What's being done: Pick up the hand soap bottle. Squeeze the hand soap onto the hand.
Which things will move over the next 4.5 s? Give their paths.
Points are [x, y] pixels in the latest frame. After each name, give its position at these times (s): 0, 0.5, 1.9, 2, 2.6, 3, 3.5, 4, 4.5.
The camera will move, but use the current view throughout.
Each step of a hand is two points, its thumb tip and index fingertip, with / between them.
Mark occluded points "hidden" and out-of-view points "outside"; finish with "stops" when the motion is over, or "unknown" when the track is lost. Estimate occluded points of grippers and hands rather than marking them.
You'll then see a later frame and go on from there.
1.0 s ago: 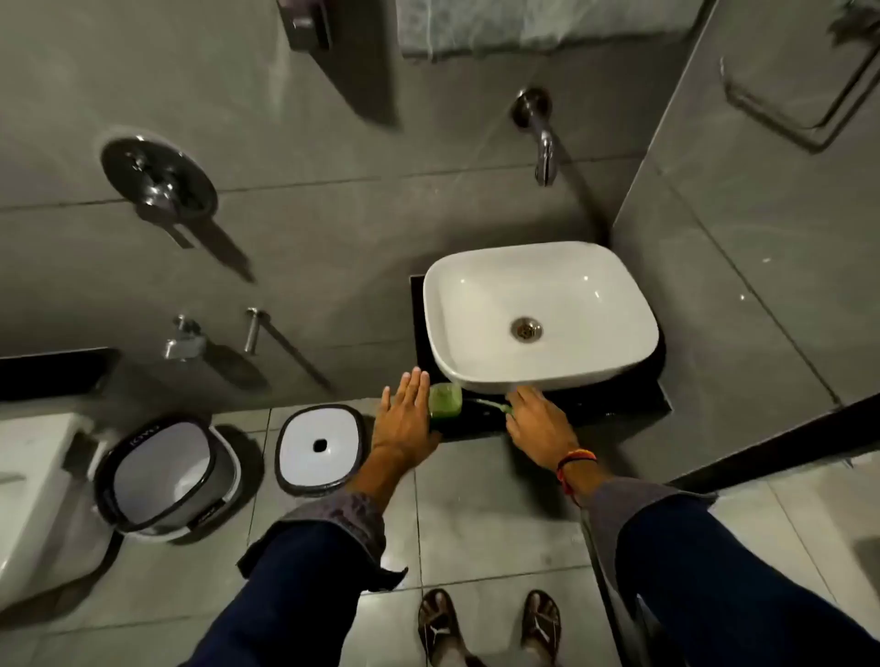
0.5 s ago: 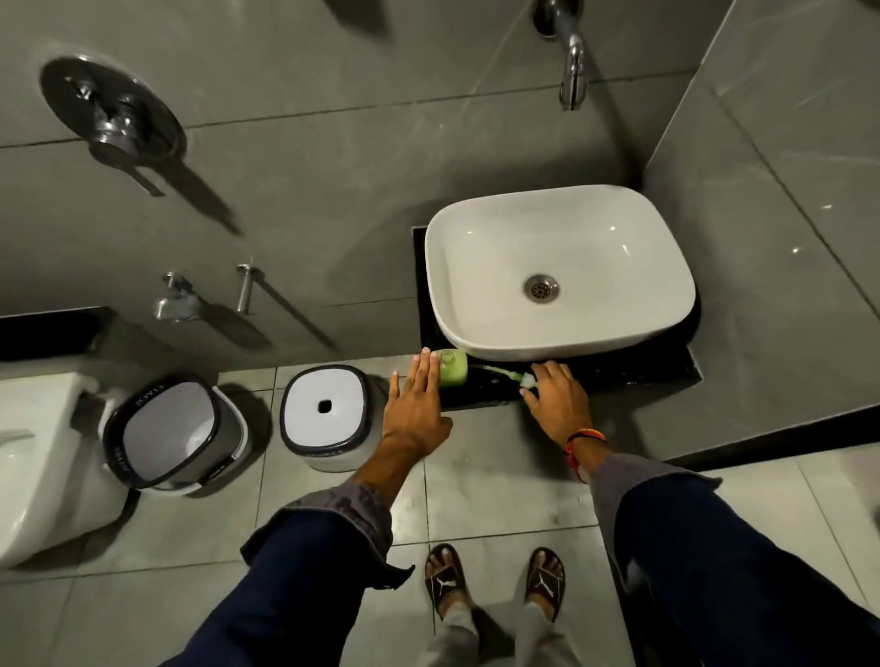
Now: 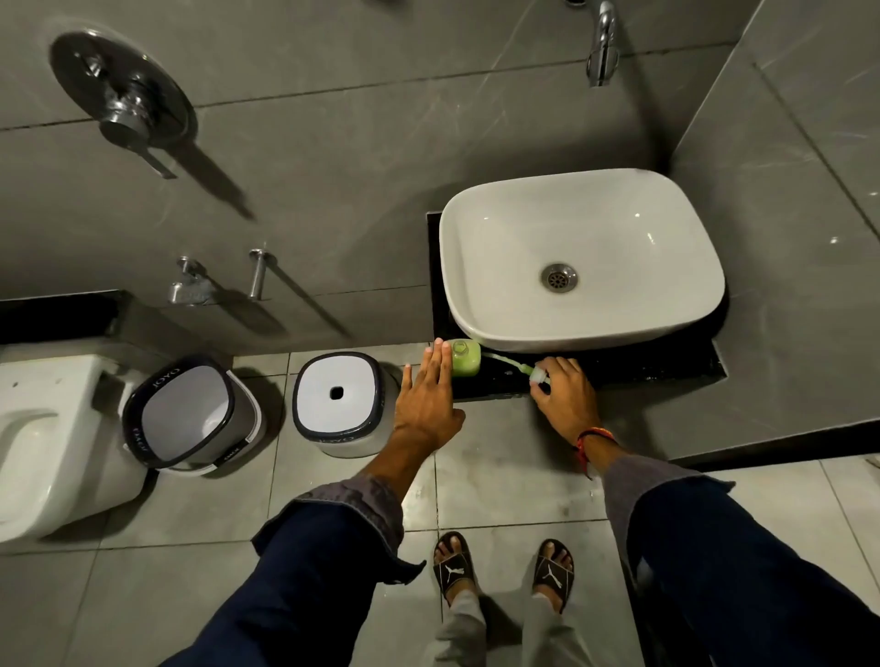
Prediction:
soap pump top with green tube: [529, 371] [501, 352] [459, 344] [459, 344] [458, 347] [459, 344] [457, 344] stops
left hand: [458, 409]/[443, 344] [457, 409]/[439, 344] [464, 401]/[440, 343] [466, 399]/[441, 343] [463, 384]/[443, 345] [466, 385]/[441, 345] [464, 392]/[439, 347] stops
right hand: [538, 383]/[541, 371] [496, 360]/[497, 340] [448, 347]/[464, 340] [444, 349]/[465, 336] [450, 352]/[462, 338] [453, 355]/[468, 343] [448, 354]/[461, 333] [450, 351]/[463, 338] [441, 347]/[458, 343]

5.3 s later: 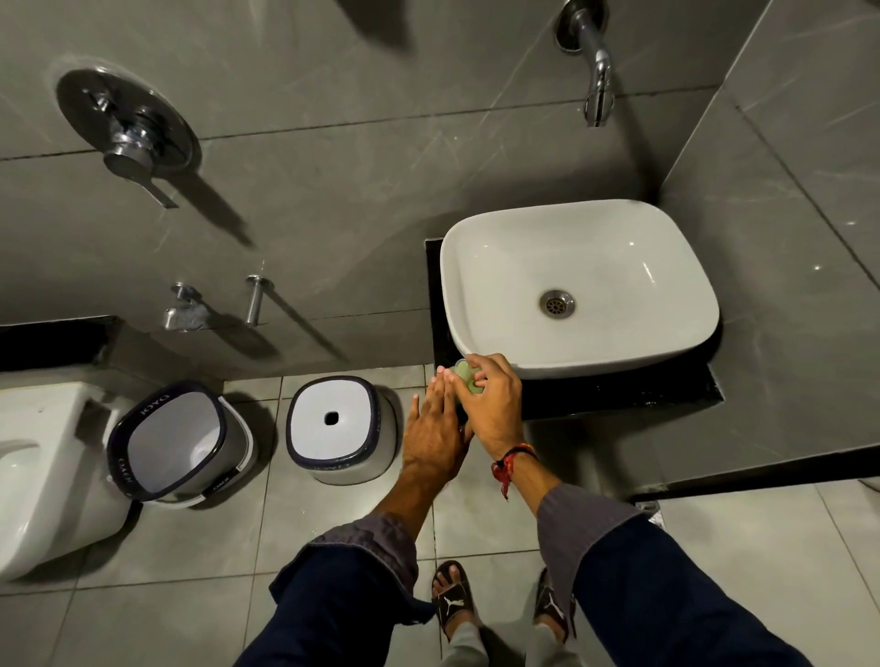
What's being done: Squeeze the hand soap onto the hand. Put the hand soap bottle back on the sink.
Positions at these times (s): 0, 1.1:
left hand: [476, 418]/[447, 373] [443, 402]/[439, 382]
right hand: [452, 373]/[468, 357] [481, 399]/[475, 388]

